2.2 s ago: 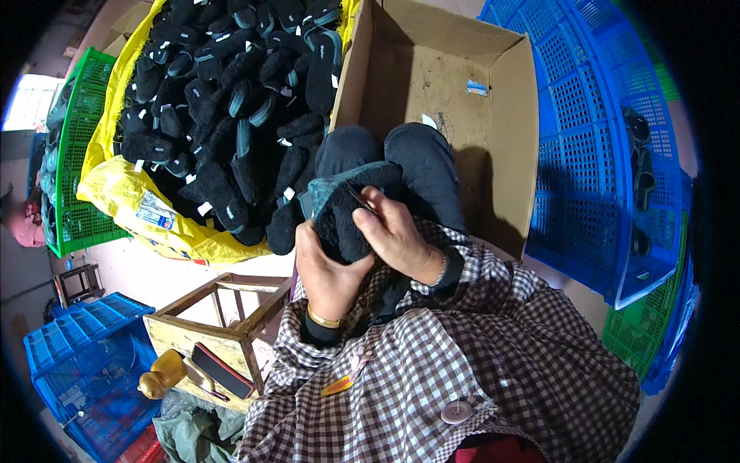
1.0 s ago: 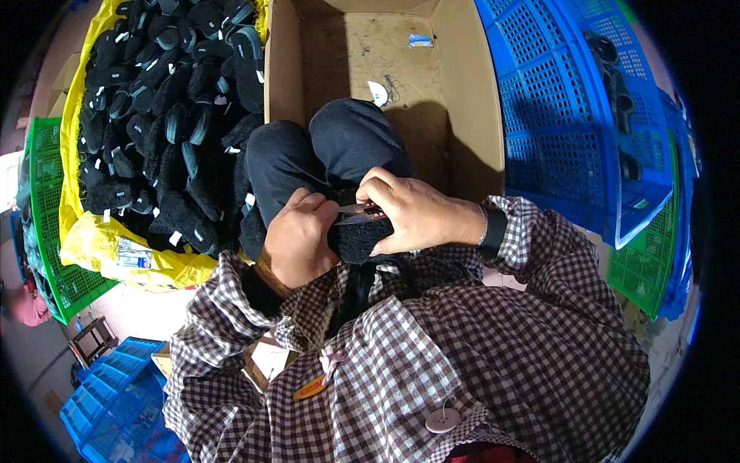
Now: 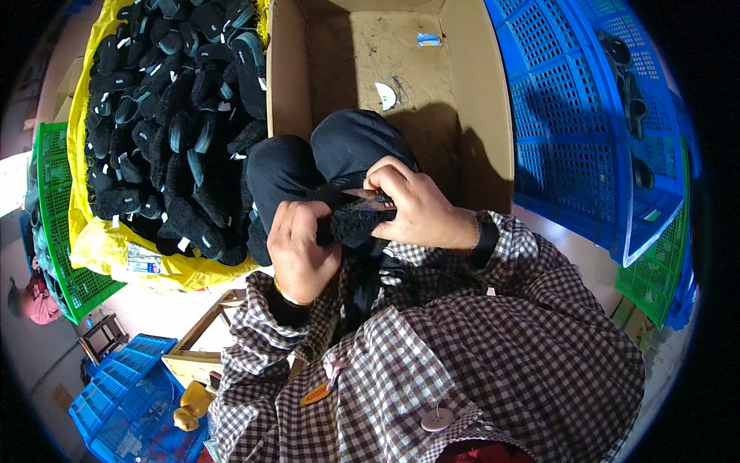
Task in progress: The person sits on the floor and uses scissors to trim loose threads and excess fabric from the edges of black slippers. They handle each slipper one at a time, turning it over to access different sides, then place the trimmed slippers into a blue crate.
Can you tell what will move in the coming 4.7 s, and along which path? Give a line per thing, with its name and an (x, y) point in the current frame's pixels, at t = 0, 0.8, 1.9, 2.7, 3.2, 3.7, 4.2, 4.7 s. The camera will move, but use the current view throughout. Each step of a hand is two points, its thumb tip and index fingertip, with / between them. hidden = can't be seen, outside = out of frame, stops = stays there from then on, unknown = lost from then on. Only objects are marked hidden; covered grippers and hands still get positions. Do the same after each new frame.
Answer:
black fleece slipper with green plaid upper: (353, 226) (359, 208) (361, 210) (351, 207) (353, 184) (340, 178) (353, 200) (368, 211)
small thread scissors: (372, 200) (363, 161) (359, 163) (352, 178) (368, 148) (339, 159) (400, 127) (406, 155)
left hand: (325, 243)/(318, 214) (344, 227)/(330, 169) (329, 220)/(316, 175) (315, 221)/(315, 176) (316, 170)/(302, 143) (321, 162)/(306, 122) (335, 189)/(332, 162) (315, 250)/(310, 244)
right hand: (372, 225)/(370, 185) (361, 208)/(360, 157) (364, 209)/(357, 157) (362, 203)/(362, 167) (352, 162)/(367, 138) (341, 173)/(353, 150) (384, 152)/(385, 134) (388, 163)/(392, 162)

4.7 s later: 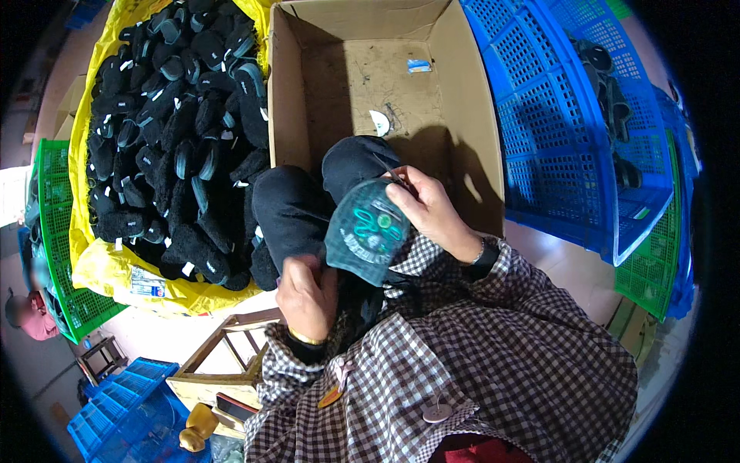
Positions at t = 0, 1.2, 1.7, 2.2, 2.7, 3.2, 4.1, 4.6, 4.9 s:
small thread scissors: (400, 179) (402, 167) (393, 170) (399, 170) (423, 159) (440, 150) (436, 178) (439, 180) (450, 173)
left hand: (321, 269)/(316, 264) (404, 216)/(413, 205) (389, 248)/(407, 217) (365, 272)/(371, 244) (346, 316)/(355, 291) (306, 272)/(307, 244) (326, 258)/(311, 245) (277, 251)/(287, 252) (307, 255)/(300, 247)
right hand: (384, 188)/(388, 186) (397, 175)/(397, 183) (381, 181)/(394, 188) (390, 183)/(398, 185) (408, 169)/(406, 184) (436, 163)/(422, 170) (415, 202)/(412, 190) (420, 204)/(417, 187) (436, 199)/(422, 186)

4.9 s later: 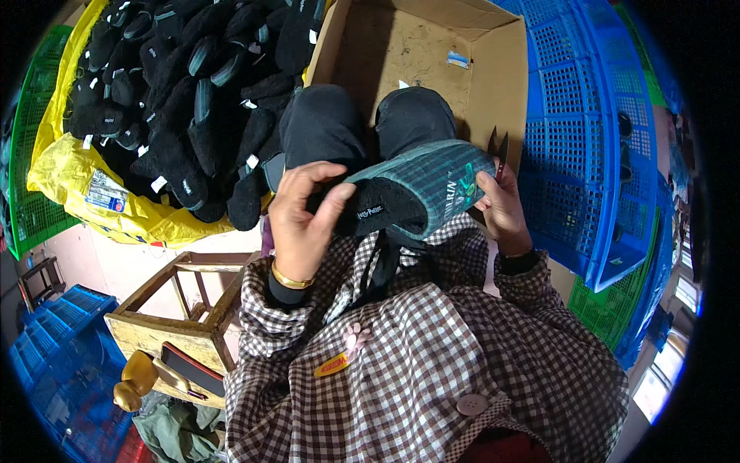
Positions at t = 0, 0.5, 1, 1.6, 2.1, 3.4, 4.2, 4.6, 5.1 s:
black fleece slipper with green plaid upper: (410, 191) (419, 194) (415, 210) (417, 213) (630, 138) hidden hidden hidden hidden
small thread scissors: (497, 153) (500, 151) (485, 160) (484, 164) (608, 182) (427, 192) (462, 205) (459, 182) (447, 202)
black fleece slipper: hidden hidden hidden hidden hidden (320, 189) (419, 220) stops
left hand: (343, 184)/(337, 174) (363, 204)/(360, 199) (343, 208)/(343, 206) (362, 216)/(355, 212) (244, 203)/(263, 215) (259, 207)/(257, 216) (423, 226)/(417, 197) (413, 192)/(402, 188) (416, 186)/(405, 185)
right hand: (478, 171)/(467, 156) (478, 176)/(468, 151) (465, 181)/(455, 166) (465, 186)/(456, 168) (604, 165)/(600, 152) (388, 228)/(391, 166) (429, 240)/(423, 197) (458, 195)/(461, 188) (445, 214)/(466, 206)

